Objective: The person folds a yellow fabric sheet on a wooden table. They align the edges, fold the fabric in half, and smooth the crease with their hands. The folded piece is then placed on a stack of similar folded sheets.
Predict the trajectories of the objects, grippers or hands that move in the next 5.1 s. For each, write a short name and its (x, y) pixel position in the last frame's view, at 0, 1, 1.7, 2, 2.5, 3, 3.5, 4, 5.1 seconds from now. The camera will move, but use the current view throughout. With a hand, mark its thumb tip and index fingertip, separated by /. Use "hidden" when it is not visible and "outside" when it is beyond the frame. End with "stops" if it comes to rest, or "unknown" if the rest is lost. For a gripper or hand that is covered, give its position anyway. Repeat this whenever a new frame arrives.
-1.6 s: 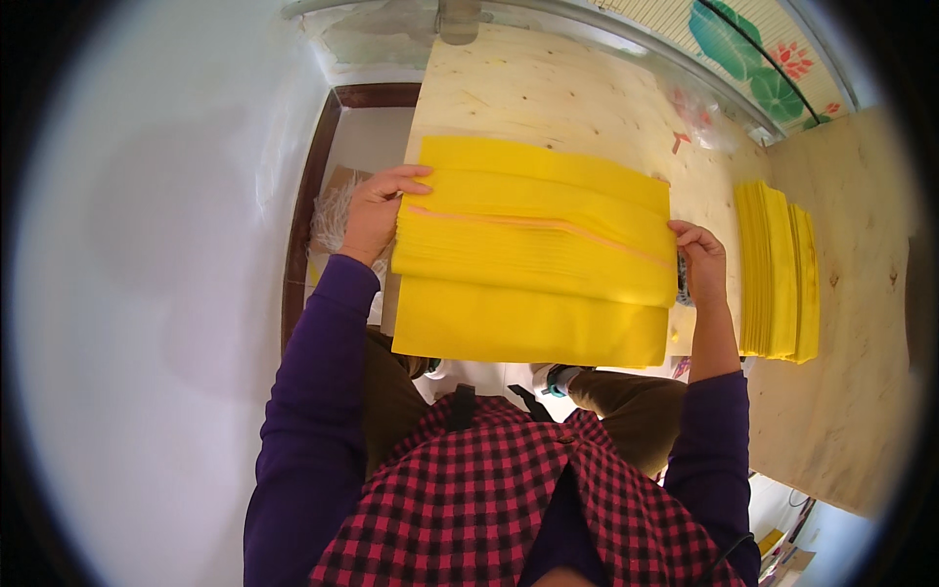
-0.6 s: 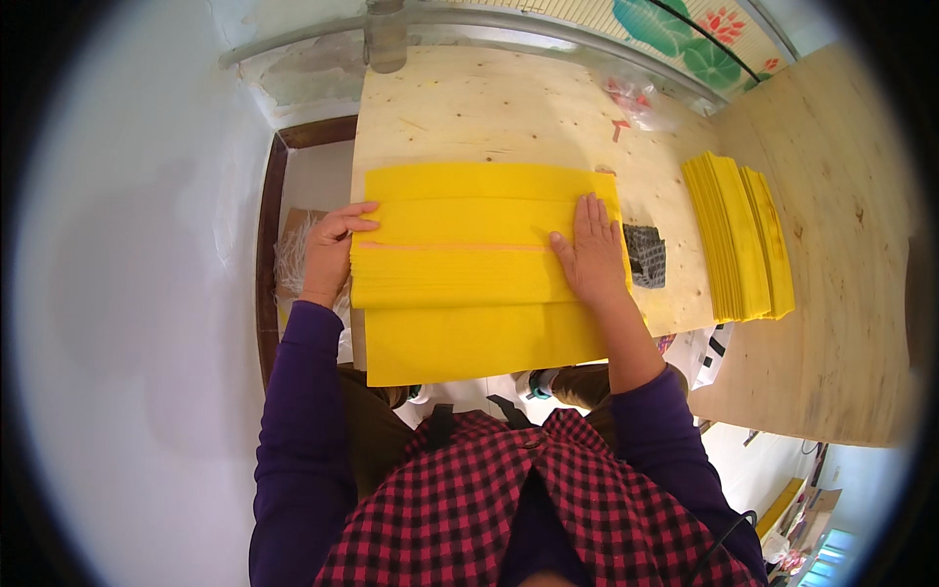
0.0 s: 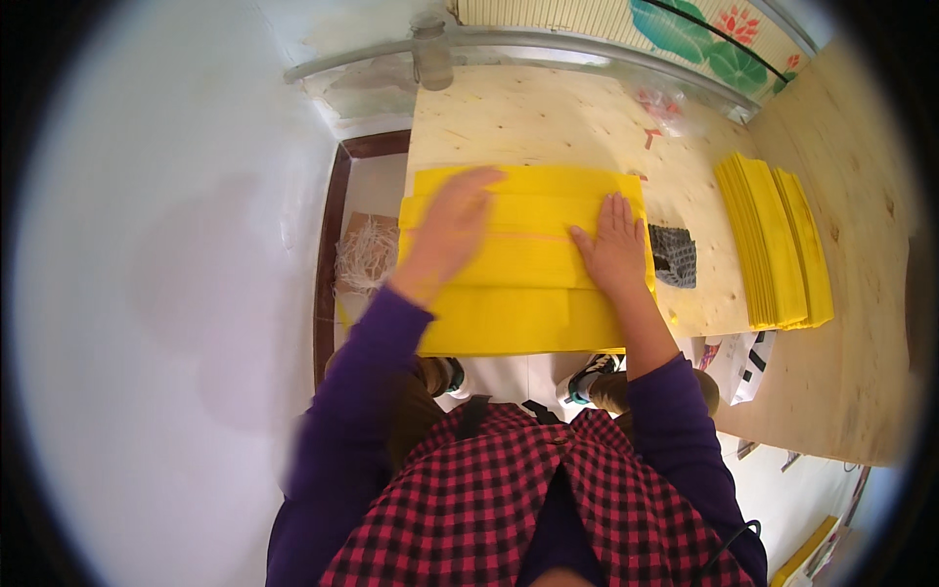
folded yellow sheets with pink stripe: (525, 241) (532, 240) (540, 242) (542, 239) (532, 245) (530, 240) (524, 238) (525, 201) (778, 245)
right hand: (573, 230)/(611, 196) (489, 217)/(525, 184) (611, 230)/(650, 212) (619, 221)/(656, 198) (563, 226)/(590, 194) (599, 224)/(630, 198) (526, 209)/(524, 189) (570, 187)/(566, 161) (760, 290)/(763, 276)

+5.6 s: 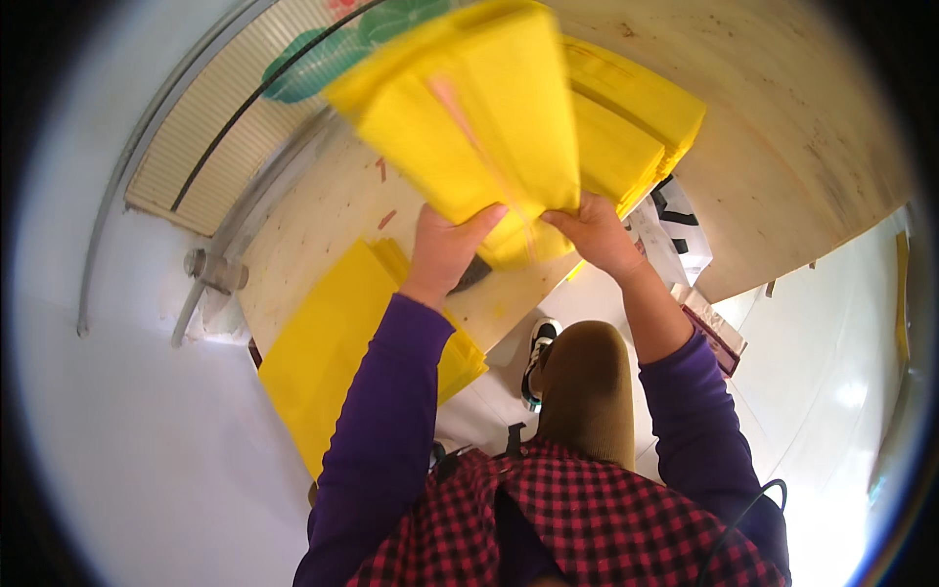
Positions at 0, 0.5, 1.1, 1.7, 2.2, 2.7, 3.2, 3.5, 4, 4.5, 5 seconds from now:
folded yellow sheets with pink stripe: (472, 132) (497, 152) (560, 119) stops
dark gray checked cloth: (474, 271) (474, 271) (474, 271) (474, 271) (474, 271) (474, 271) (474, 271) (474, 271) (474, 271) (474, 271) (448, 255)
left hand: (498, 206)/(495, 186) (499, 163)/(490, 143) (537, 108)/(535, 103) (532, 112)/(524, 106) (475, 119)/(436, 115) (324, 252)/(304, 242) (300, 308)/(290, 295) (289, 324)/(280, 309) (278, 352)/(269, 336) (291, 356)/(291, 334) outside
right hand: (543, 218)/(538, 198) (615, 220)/(615, 208) (652, 148)/(654, 130) (648, 150)/(651, 134) (685, 168)/(696, 154) unknown

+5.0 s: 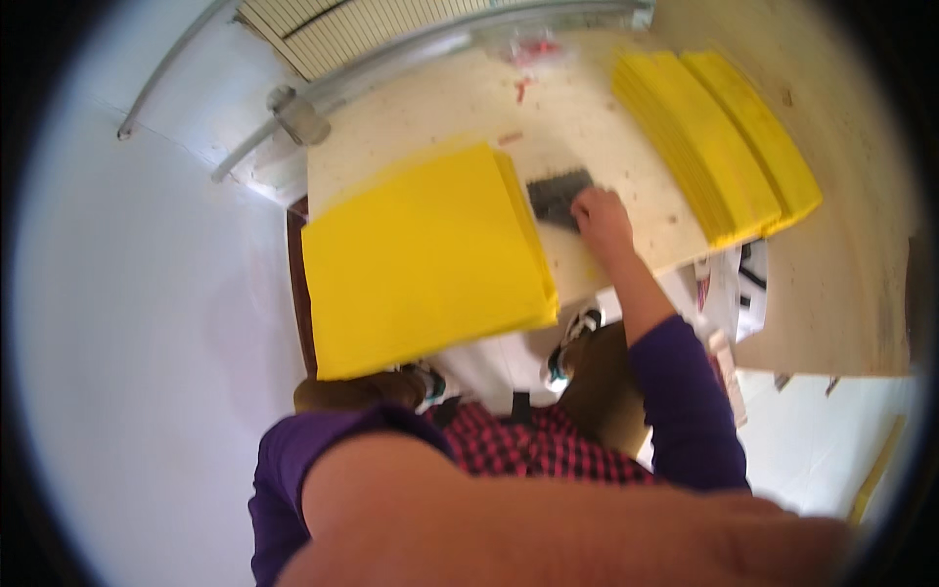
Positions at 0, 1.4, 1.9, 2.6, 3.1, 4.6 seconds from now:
left hand: (783, 563)/(767, 548) outside outside (300, 356)/(286, 251) (287, 316)/(297, 299) (323, 264)/(325, 250)
right hand: (576, 212)/(576, 209) (585, 216)/(592, 204) (601, 245)/(608, 233) (595, 218)/(601, 210) (561, 230)/(567, 205) (488, 191)/(489, 178)

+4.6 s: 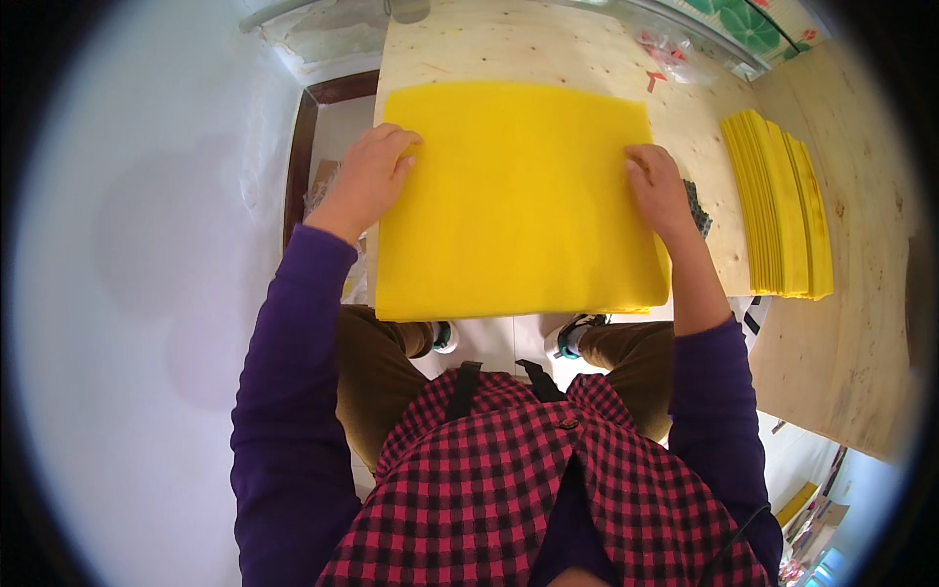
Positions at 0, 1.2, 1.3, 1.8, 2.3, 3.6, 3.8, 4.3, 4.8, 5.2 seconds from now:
left hand: (405, 161)/(416, 145) (404, 218)/(416, 202) (402, 200)/(411, 183) (392, 212)/(402, 189) (391, 262)/(399, 238) (390, 263)/(394, 251) (390, 265)/(396, 253) (389, 262)/(394, 252) stops
right hand: (630, 165)/(631, 152) (637, 206)/(638, 193) (637, 185)/(638, 173) (646, 206)/(647, 191) (643, 258)/(645, 234) (649, 247)/(648, 238) (647, 248)/(647, 239) (649, 247)/(648, 238) (643, 253)/(646, 239) (642, 252)/(645, 239)

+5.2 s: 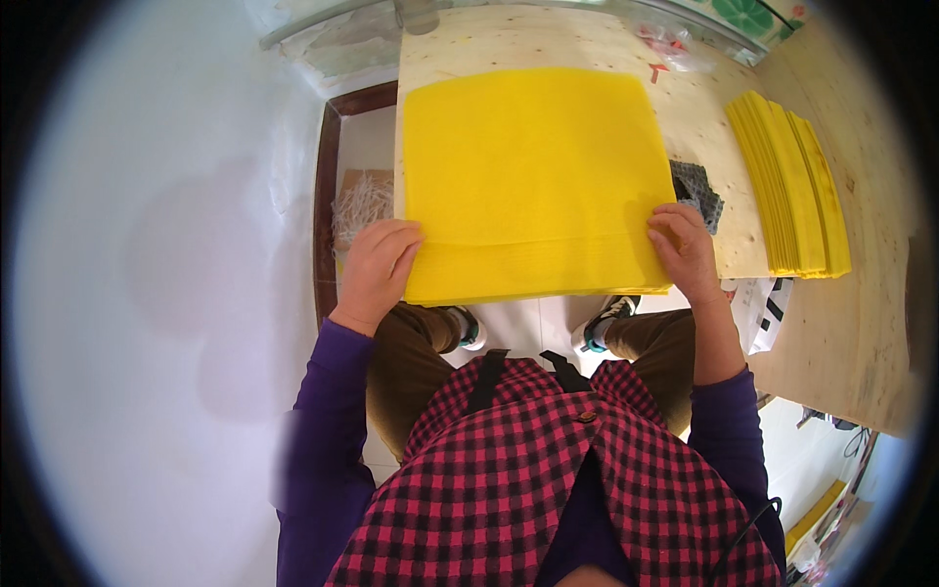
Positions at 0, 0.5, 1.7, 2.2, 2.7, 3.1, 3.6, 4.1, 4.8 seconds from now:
left hand: (413, 246)/(415, 235) (416, 255)/(417, 242) (412, 255)/(413, 246) (407, 243)/(409, 233) (402, 243)/(405, 232) (403, 250)/(406, 240) (406, 249)/(409, 241) (363, 202)/(371, 180) (403, 148)/(408, 136)
right hand: (656, 233)/(656, 221) (656, 232)/(656, 222) (591, 244)/(592, 226) (569, 251)/(570, 227) (524, 240)/(519, 223) (612, 234)/(609, 221) (639, 237)/(641, 233) (672, 214)/(686, 188) (668, 206)/(673, 190)

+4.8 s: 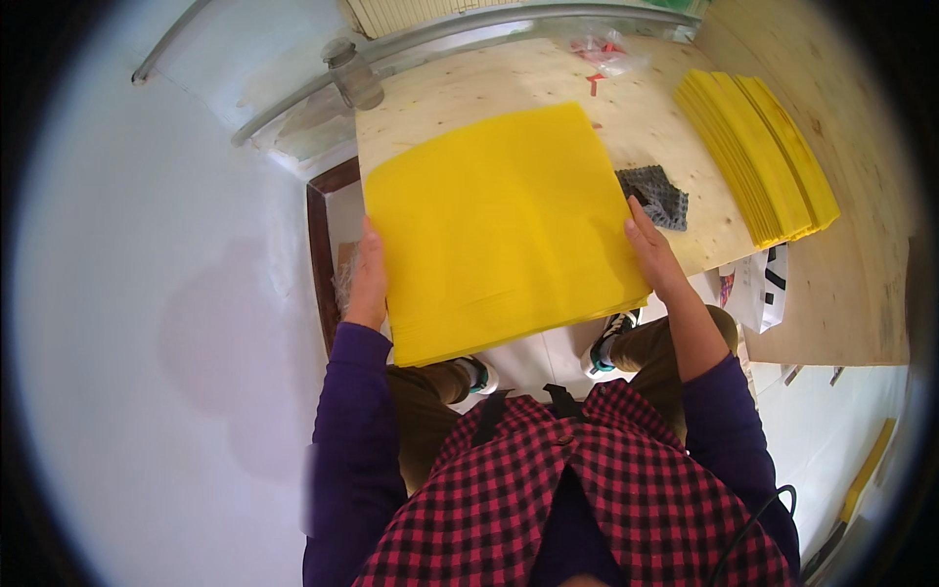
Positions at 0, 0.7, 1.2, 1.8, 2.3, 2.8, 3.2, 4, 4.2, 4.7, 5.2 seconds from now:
dark gray checked cloth: (654, 195) (647, 193) (650, 190) (644, 192) (642, 130) (633, 131) stops
tiny yellow scrap: (670, 262) (670, 262) (670, 262) (670, 262) (670, 262) (670, 267) (665, 309) hidden hidden hidden hidden
left hand: (369, 230)/(375, 215) (378, 226)/(370, 215) (370, 217)/(368, 211) (344, 235)/(332, 221) (348, 288)/(332, 257) (419, 282)/(401, 239) (495, 264)/(485, 220) (444, 252)/(428, 216) (445, 255)/(431, 219) unknown
right hand: (626, 219)/(633, 199) (645, 223)/(650, 197) (640, 190)/(643, 172) (648, 224)/(653, 198) (675, 152)/(680, 135) (664, 271)/(665, 270) (660, 313)/(661, 313) (648, 268)/(649, 251) (649, 272)/(651, 255) (649, 268)/(651, 251) (649, 276)/(651, 259)

